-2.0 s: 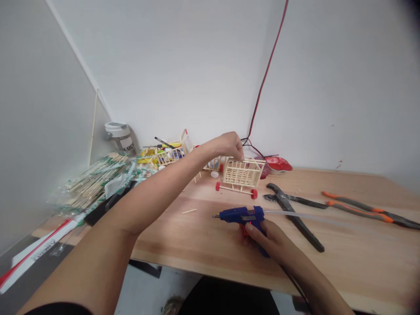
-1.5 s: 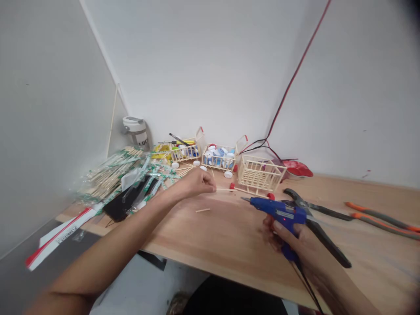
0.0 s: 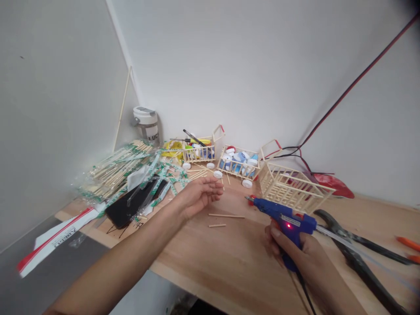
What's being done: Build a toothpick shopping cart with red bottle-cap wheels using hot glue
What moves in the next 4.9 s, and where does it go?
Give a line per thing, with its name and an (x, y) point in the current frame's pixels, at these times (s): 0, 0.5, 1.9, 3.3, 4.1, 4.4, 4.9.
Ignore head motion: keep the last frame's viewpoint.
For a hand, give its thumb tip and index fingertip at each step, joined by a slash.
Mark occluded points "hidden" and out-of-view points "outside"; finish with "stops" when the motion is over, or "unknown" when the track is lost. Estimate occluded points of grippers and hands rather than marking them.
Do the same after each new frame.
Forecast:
blue hot glue gun: (286, 218) (286, 220) (294, 222) stops
short wooden stick: hidden hidden (234, 193) (241, 205) stops
left hand: (217, 190)/(218, 181) (200, 177)/(205, 178) (237, 200)/(233, 197) (249, 209)/(244, 207) stops
right hand: (269, 225)/(272, 239) (269, 230)/(270, 243) (273, 230)/(280, 251) (271, 229)/(283, 256) (273, 230)/(277, 243) (273, 229)/(277, 241) (272, 231)/(279, 245)

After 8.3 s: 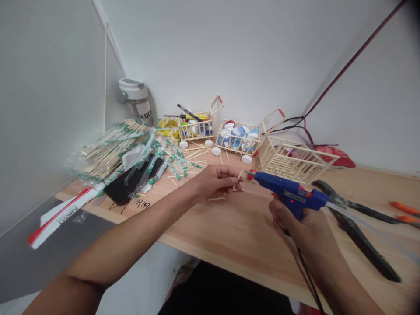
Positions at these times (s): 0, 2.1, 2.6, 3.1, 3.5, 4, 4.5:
blue hot glue gun: (291, 191) outside outside outside stops
short wooden stick: (239, 178) (234, 169) (235, 171) (241, 173) (242, 175) (247, 180) (257, 176)
left hand: (249, 181)/(242, 182) (238, 174)/(233, 175) (240, 175)/(235, 177) (244, 178)/(241, 180) (245, 178)/(242, 180) (249, 180)/(248, 180) (228, 186)/(229, 190)
right hand: (269, 201)/(273, 211) outside/(418, 226) unknown

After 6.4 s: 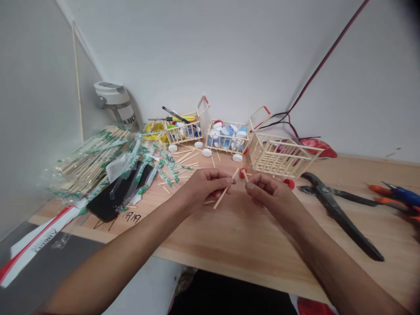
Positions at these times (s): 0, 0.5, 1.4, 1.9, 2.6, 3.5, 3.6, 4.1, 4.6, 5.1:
long wooden stick: (226, 188) (224, 188) (226, 181) (231, 178) (239, 170) (284, 126) (303, 127) (326, 137) (323, 140) (321, 142)
short wooden stick: (245, 177) (245, 177) (257, 169) (259, 170) (256, 171) (275, 171) (277, 172) (289, 174) stops
left hand: (239, 181)/(236, 184) (238, 178)/(235, 182) (240, 173)/(239, 179) (243, 174)/(243, 177) (244, 173)/(244, 173) (279, 131)/(276, 135) (290, 130)/(290, 134) (309, 139)/(309, 142) (309, 141)/(309, 144) (305, 143)/(307, 147)
right hand: (244, 184)/(249, 189) (245, 182)/(250, 187) (255, 174)/(259, 183) (256, 175)/(260, 183) (254, 177)/(258, 183) (274, 178)/(276, 186) (275, 179)/(277, 188) (288, 182)/(291, 191) (287, 183)/(292, 192) (292, 182)/(292, 191)

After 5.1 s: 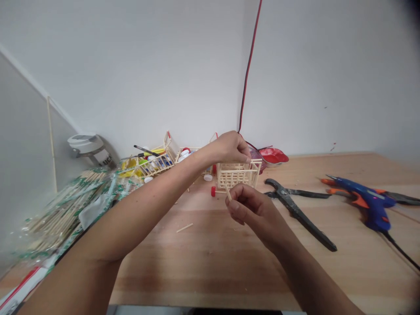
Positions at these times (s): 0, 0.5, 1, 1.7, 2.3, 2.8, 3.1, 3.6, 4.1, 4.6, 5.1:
long wooden stick: (253, 160) (254, 161) (250, 154) (235, 165) (234, 168) (226, 172) (221, 174) (219, 177) stops
short wooden stick: (228, 193) (230, 190) (260, 168) (246, 174) (244, 175) (238, 178) (232, 180) stops
left hand: (245, 162)/(248, 164) (246, 163)/(249, 165) (244, 157)/(247, 160) (230, 168)/(234, 170) (229, 170)/(234, 173) (222, 174)/(225, 180) (217, 176)/(220, 184) (210, 180)/(217, 186) (208, 180)/(218, 186) (208, 182)/(216, 188) (209, 182)/(219, 186)
right hand: (227, 201)/(233, 207) (229, 198)/(234, 204) (257, 174)/(259, 181) (244, 180)/(248, 186) (243, 181)/(247, 187) (236, 184)/(241, 191) (232, 187)/(238, 193) (229, 190)/(236, 196) stops

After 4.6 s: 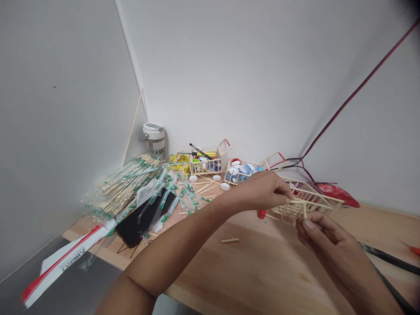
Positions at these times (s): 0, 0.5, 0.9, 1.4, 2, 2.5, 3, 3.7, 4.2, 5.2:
long wooden stick: (295, 202) (297, 202) (298, 201) (298, 198) (250, 161) (252, 179) (277, 166) (278, 209) (282, 214) (279, 213)
short wooden stick: (304, 212) (306, 211) (306, 210) (308, 210) (313, 211) (312, 212) (312, 211) (306, 211) (302, 213) (295, 215)
left hand: (281, 202)/(289, 211) (283, 201)/(292, 209) (289, 202)/(294, 210) (291, 199)/(292, 207) (252, 164)/(249, 168) (256, 183)/(254, 188) (280, 168)/(276, 174) (277, 211)/(275, 218) (285, 218)/(281, 221) (282, 218)/(277, 219)
right hand: (301, 222)/(301, 225) (303, 221)/(304, 227) (304, 219)/(305, 225) (306, 218)/(306, 224) (312, 220)/(312, 226) (311, 220)/(310, 225) (311, 218)/(310, 226) (304, 219)/(305, 225) (300, 221)/(302, 228) (293, 222)/(296, 228)

